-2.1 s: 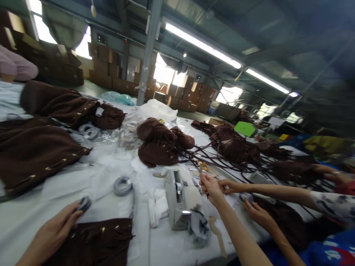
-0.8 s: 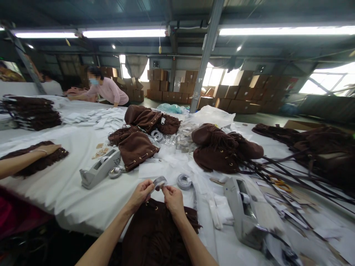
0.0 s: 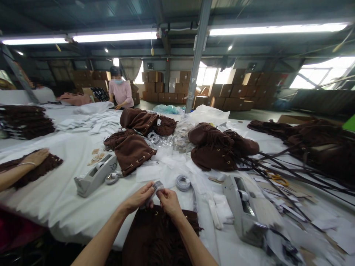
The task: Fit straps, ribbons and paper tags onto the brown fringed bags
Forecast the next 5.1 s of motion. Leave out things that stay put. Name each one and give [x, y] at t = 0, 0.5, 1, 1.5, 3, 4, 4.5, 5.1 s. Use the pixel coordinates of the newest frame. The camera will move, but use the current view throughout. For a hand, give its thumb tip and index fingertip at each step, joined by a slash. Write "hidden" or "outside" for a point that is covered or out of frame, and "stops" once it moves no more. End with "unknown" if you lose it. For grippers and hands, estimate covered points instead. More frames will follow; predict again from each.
coiled strap in grey-white wrapping: [157, 187] [157, 192] [162, 192] [153, 184] [163, 192] [161, 190] [163, 189] [164, 184]
short brown strip: [160, 184] [160, 181] [166, 179] [170, 183] hidden [156, 184] [156, 186] [156, 180]
left hand: [155, 187]/[157, 189] [156, 191]/[158, 196] [160, 190]/[162, 197] [152, 179]/[155, 186] [161, 193]/[157, 193] [161, 193]/[156, 194] [162, 191]/[162, 189] [163, 186]/[160, 188]
right hand: [157, 190]/[156, 196] [160, 197]/[159, 191] [160, 190]/[164, 191] [171, 188]/[171, 183] [165, 193]/[165, 204] [163, 196]/[162, 196] [163, 191]/[165, 199] [165, 197]/[166, 193]

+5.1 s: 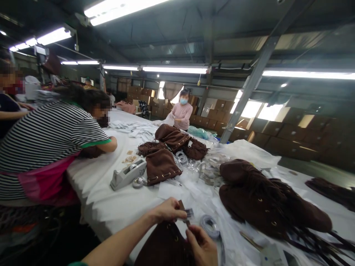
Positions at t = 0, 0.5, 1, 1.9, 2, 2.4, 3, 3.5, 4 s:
coiled strap in grey-white wrapping: [188, 214] [186, 221] [181, 222] [184, 230] [185, 229] [185, 231] [181, 225] [171, 214] [175, 206]
short brown strip: [181, 205] [184, 213] [179, 209] [185, 221] [186, 220] hidden hidden hidden hidden
left hand: [188, 215]/[183, 216] [190, 227]/[184, 226] [185, 214]/[182, 225] [183, 232]/[178, 234] [183, 231]/[180, 235] [182, 239]/[178, 240] [179, 226]/[176, 232] [178, 204]/[175, 215] [176, 201]/[172, 211]
right hand: [186, 229]/[187, 224] [192, 223]/[184, 222] [184, 217]/[182, 220] [183, 221]/[187, 230] [183, 220]/[187, 229] [189, 230]/[181, 228] [184, 220]/[182, 226] [181, 211]/[178, 214] [181, 208]/[178, 211]

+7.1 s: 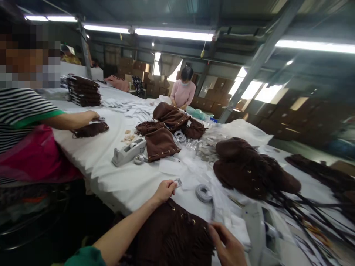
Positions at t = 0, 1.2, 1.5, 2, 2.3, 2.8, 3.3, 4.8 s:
coiled strap in grey-white wrapping: [177, 183] [179, 184] [177, 182] [177, 181] [176, 178] [171, 186] [167, 177] [168, 178]
left hand: [177, 183]/[176, 190] [178, 190]/[180, 191] [177, 186]/[179, 190] [177, 181]/[176, 187] [174, 176]/[175, 183] [176, 177]/[175, 185] [175, 177]/[169, 182] [195, 216]/[189, 223]
right hand: [205, 222]/[203, 224] [179, 184]/[184, 197] [179, 183]/[182, 194] [178, 182]/[182, 183] [176, 180]/[181, 182] [180, 184]/[175, 180] [199, 200]/[199, 199] [198, 218]/[197, 211]

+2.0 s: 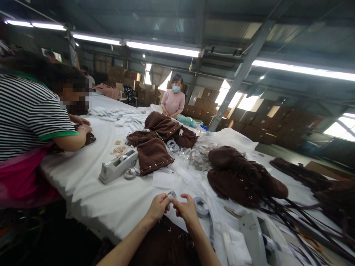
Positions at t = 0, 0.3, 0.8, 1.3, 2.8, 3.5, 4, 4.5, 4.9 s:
brown fringed bag: [169, 245] [169, 245] [169, 245] [169, 245] outside [184, 254] [184, 251] [182, 244] [181, 265]
coiled strap in grey-white wrapping: [171, 196] [170, 193] [165, 202] [160, 192] stops
white tissue paper sheet: hidden hidden hidden hidden hidden [179, 184] [179, 184] [172, 183] [181, 206]
left hand: [172, 196]/[170, 203] [169, 192]/[169, 199] [171, 192]/[170, 202] [169, 192]/[163, 197] [192, 237]/[187, 246] [185, 224]/[183, 232] [183, 213]/[178, 224] [162, 183]/[157, 182] [167, 197]/[168, 196]
right hand: [173, 197]/[177, 198] [170, 195]/[176, 197] [174, 199]/[170, 195] [196, 218]/[195, 216] [196, 239]/[194, 230] [199, 218]/[196, 223] [182, 226]/[182, 243] [180, 229]/[178, 236] [183, 229]/[177, 226]

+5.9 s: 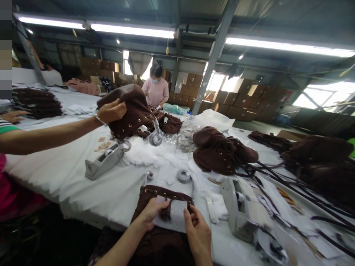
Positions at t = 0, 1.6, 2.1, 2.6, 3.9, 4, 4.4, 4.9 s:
white tissue paper sheet: [173, 214] [166, 205] [165, 199] [169, 206] [162, 207] [161, 207] stops
left hand: [172, 202]/[172, 201] [169, 197]/[168, 196] [162, 183]/[161, 181] [171, 200]/[169, 198] [168, 204]/[167, 200] [167, 205]/[167, 200] [164, 206]/[162, 202] [161, 207]/[164, 203]
right hand: [183, 209]/[183, 207] [172, 204]/[172, 201] unknown

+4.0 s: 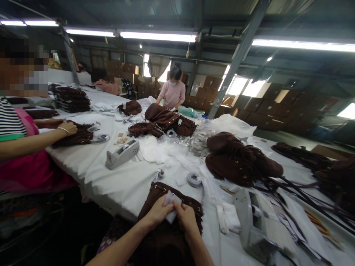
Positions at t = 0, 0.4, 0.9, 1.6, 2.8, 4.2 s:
white tissue paper sheet: [172, 205] [170, 205] [170, 205] [174, 207] [172, 213] [173, 212]
left hand: [176, 205]/[176, 201] [173, 205]/[172, 201] [170, 205]/[173, 202] [178, 222]/[178, 204] [175, 213]/[171, 223] [176, 210]/[173, 219]
right hand: [173, 198]/[173, 208] [174, 199]/[173, 207] [174, 201]/[173, 207] [177, 195]/[176, 208] [282, 235]/[273, 243] [220, 245]/[219, 250]

